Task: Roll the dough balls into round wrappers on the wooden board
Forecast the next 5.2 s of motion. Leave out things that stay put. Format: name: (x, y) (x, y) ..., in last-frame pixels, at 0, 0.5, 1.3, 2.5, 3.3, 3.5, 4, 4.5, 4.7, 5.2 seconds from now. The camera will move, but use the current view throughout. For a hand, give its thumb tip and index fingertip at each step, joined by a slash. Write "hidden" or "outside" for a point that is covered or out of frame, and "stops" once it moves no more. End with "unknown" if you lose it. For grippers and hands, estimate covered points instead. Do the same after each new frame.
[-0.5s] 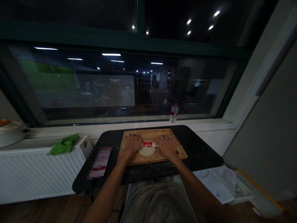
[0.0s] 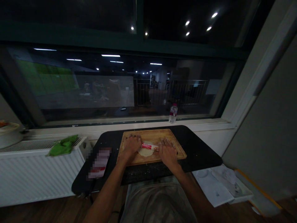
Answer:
wooden rolling pin with red and white label: (149, 147) (150, 149) (150, 146) (150, 151) (151, 144) (150, 143) (152, 133) stops
left hand: (139, 138)/(139, 139) (140, 140)/(139, 138) (140, 139)/(139, 137) (140, 139)/(141, 140) (141, 138)/(140, 139) (141, 138)/(140, 139) (147, 143)/(146, 138) (149, 153)/(150, 140) (151, 151)/(148, 139) (151, 151)/(146, 138)
right hand: (160, 143)/(160, 140) (160, 147)/(161, 142) (160, 142)/(160, 140) (157, 158)/(159, 147) (159, 136)/(158, 136) (155, 140)/(156, 139) (158, 138)/(157, 135) stops

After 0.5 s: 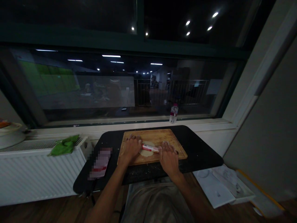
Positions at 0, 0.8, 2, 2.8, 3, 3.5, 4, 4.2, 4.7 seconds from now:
wooden rolling pin with red and white label: (150, 149) (150, 146) (151, 151) (151, 144) (150, 143) (152, 133) stops
left hand: (140, 140)/(140, 138) (140, 139)/(140, 137) (141, 139)/(141, 140) (142, 138)/(141, 139) (142, 138)/(140, 139) (148, 143)/(146, 138) (150, 153)/(151, 140) (151, 151)/(148, 139) (151, 151)/(147, 138)
right hand: (160, 147)/(162, 142) (161, 142)/(160, 140) (157, 158)/(160, 147) (160, 136)/(159, 136) (156, 141)/(156, 139) (158, 138)/(158, 135) stops

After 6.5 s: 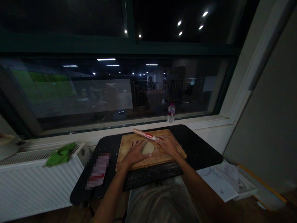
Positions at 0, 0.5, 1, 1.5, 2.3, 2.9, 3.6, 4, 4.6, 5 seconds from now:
wooden rolling pin with red and white label: (150, 136) (150, 137) (150, 137) (150, 137) (150, 137) (148, 140) (148, 143) stops
left hand: (151, 154)/(148, 140) (151, 154)/(149, 142) (151, 154)/(149, 140) (150, 154)/(149, 140) (149, 153)/(146, 139) (139, 140)/(139, 138) (137, 140)/(137, 138) (136, 139)/(137, 138) (135, 138)/(136, 137) (135, 141)/(137, 138)
right hand: (157, 140)/(156, 138) (157, 140)/(156, 138) (157, 140)/(156, 138) (157, 140)/(156, 138) (156, 140)/(156, 138) (155, 141)/(155, 140) (156, 137)/(154, 139) (156, 136)/(155, 134) (156, 131)/(156, 131) (157, 136)/(156, 132)

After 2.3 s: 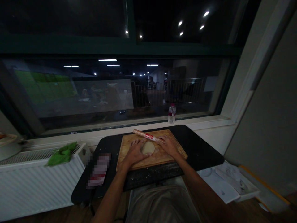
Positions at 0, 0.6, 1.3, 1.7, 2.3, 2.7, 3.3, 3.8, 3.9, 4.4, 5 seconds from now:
wooden rolling pin with red and white label: (150, 138) (149, 141) (149, 144) (149, 143) (148, 141) (148, 143) (149, 144) (149, 146) (149, 146) stops
left hand: (150, 154)/(147, 139) (140, 140)/(140, 138) (138, 140)/(137, 138) stops
right hand: (157, 140)/(156, 138) (156, 141)/(156, 140) (156, 138)/(154, 140) (157, 136)/(155, 134) (157, 132)/(157, 132) (158, 136)/(157, 133) (158, 140)/(158, 134) (158, 142)/(159, 135) (158, 143)/(159, 137) (155, 150)/(157, 142) (154, 153)/(155, 144)

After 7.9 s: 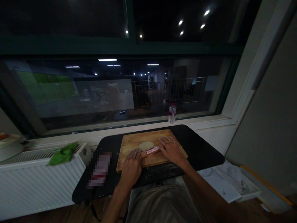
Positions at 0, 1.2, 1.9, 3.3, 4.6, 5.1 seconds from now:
left hand: (137, 160)/(142, 150) (144, 154)/(144, 145) (140, 154)/(144, 146) (142, 153)/(144, 147) (143, 153)/(143, 146) (141, 149)/(144, 144)
right hand: (160, 145)/(158, 139) (159, 143)/(159, 139) (150, 153)/(153, 141) (145, 154)/(150, 143) (147, 153)/(150, 144) (148, 153)/(150, 143)

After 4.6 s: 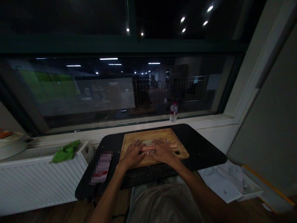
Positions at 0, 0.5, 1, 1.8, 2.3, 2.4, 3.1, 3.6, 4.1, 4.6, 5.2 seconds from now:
wooden rolling pin with red and white label: (154, 148) (155, 149) (155, 151) (155, 152) (154, 148) (154, 147) (154, 144) (152, 137) (154, 136) (153, 138) (153, 139)
left hand: (144, 152)/(145, 145) (143, 147)/(145, 143) (141, 148)/(143, 145) (141, 148)/(143, 144) (142, 142)/(143, 139) (143, 140)/(143, 138) (137, 137)/(136, 138) (140, 136)/(136, 133) (151, 151)/(151, 140) (144, 153)/(148, 143) (141, 152)/(143, 149)
right hand: (149, 151)/(151, 142) (150, 152)/(151, 142) (155, 153)/(151, 145) (154, 153)/(150, 145) (153, 145)/(150, 140) (152, 143)/(150, 138) (154, 145)/(152, 142) (154, 140)/(153, 134) (155, 138)/(155, 133) (154, 139)/(153, 135) (153, 140)/(153, 137)

